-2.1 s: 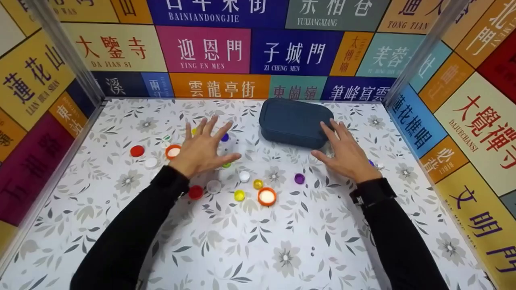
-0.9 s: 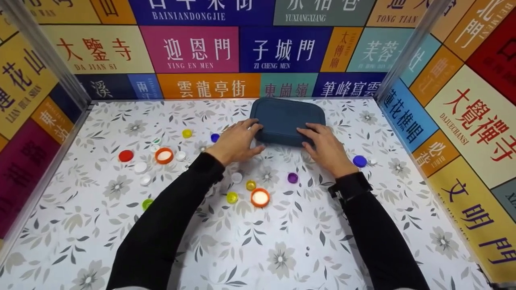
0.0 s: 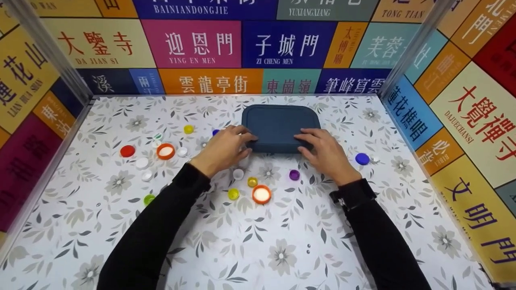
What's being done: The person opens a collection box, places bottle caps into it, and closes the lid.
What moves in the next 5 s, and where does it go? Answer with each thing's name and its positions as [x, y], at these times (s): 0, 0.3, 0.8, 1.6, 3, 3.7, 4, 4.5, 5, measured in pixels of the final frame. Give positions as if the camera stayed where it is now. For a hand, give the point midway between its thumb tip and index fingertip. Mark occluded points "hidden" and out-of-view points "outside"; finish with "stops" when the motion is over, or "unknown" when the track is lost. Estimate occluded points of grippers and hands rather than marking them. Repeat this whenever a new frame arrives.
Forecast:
dark blue plastic box: [281, 135] [277, 139] [273, 146] [267, 153] stops
dark blue box lid: [281, 125] [277, 131] [273, 138] [267, 145] stops
left hand: [260, 141] [254, 146] [251, 155] [244, 164] [242, 165] [243, 152] [241, 147] stops
right hand: [302, 139] [299, 145] [297, 152] [293, 160] [271, 161] [261, 164] stops

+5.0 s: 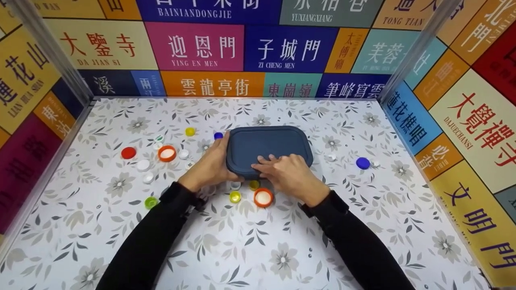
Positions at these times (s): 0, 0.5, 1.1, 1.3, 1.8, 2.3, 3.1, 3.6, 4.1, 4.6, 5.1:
dark blue box lid: [269, 150] [269, 150] [269, 146] [269, 144] [271, 141] [271, 138] [270, 130] [274, 120] [303, 105] [322, 104] [327, 117]
left hand: [241, 151] [240, 151] [239, 150] [238, 150] [243, 152] [243, 153] [237, 142] stops
right hand: [263, 167] [262, 166] [263, 159] [265, 155] [265, 148] [267, 143] [278, 133] [294, 122] [323, 108] [344, 108] [348, 117]

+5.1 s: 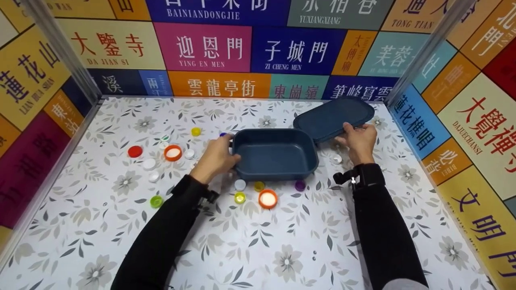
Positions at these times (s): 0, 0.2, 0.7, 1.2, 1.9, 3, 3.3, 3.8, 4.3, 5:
small white bottle cap: hidden hidden hidden hidden hidden hidden hidden hidden [368, 165] [354, 148]
blue bottle cap: [370, 167] [370, 167] [370, 167] [370, 167] [370, 167] [370, 167] [370, 167] [366, 166] [356, 166] [356, 166]
right hand: [354, 120] [351, 126] [356, 130] [354, 135] [354, 131] [364, 153] [366, 160] [363, 164] [368, 163] [353, 145]

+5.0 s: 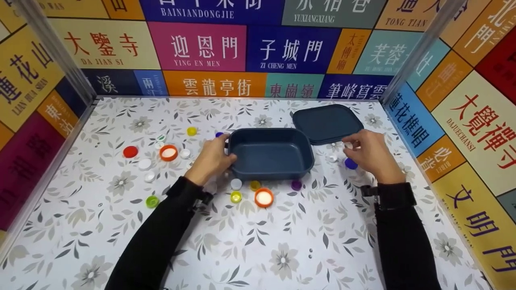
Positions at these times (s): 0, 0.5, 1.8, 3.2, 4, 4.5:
small white bottle cap: [349, 146] [295, 148] [284, 162] stops
right hand: [348, 143] [297, 145] [285, 155] [337, 140] [346, 159] [348, 160]

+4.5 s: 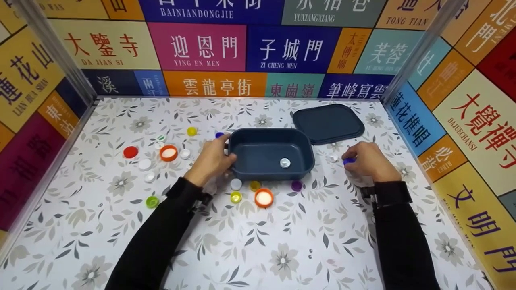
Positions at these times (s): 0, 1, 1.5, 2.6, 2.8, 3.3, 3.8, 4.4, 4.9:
blue bottle cap: [349, 161] [325, 143] [286, 149] [269, 167] stops
right hand: [349, 160] [324, 140] [285, 147] [274, 153] [275, 150] [281, 141] [319, 129] [330, 147] [328, 153]

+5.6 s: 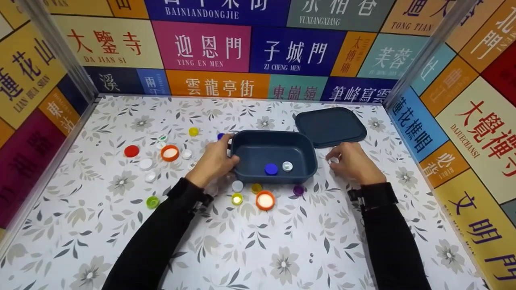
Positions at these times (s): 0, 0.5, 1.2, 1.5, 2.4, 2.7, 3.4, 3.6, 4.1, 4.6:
small white bottle cap: [334, 160] [331, 149] [301, 150] [296, 150] [292, 156] stops
right hand: [334, 157] [331, 146] [301, 148] [296, 148] [293, 148] [294, 143] [309, 151] [314, 158] [306, 188] [302, 194]

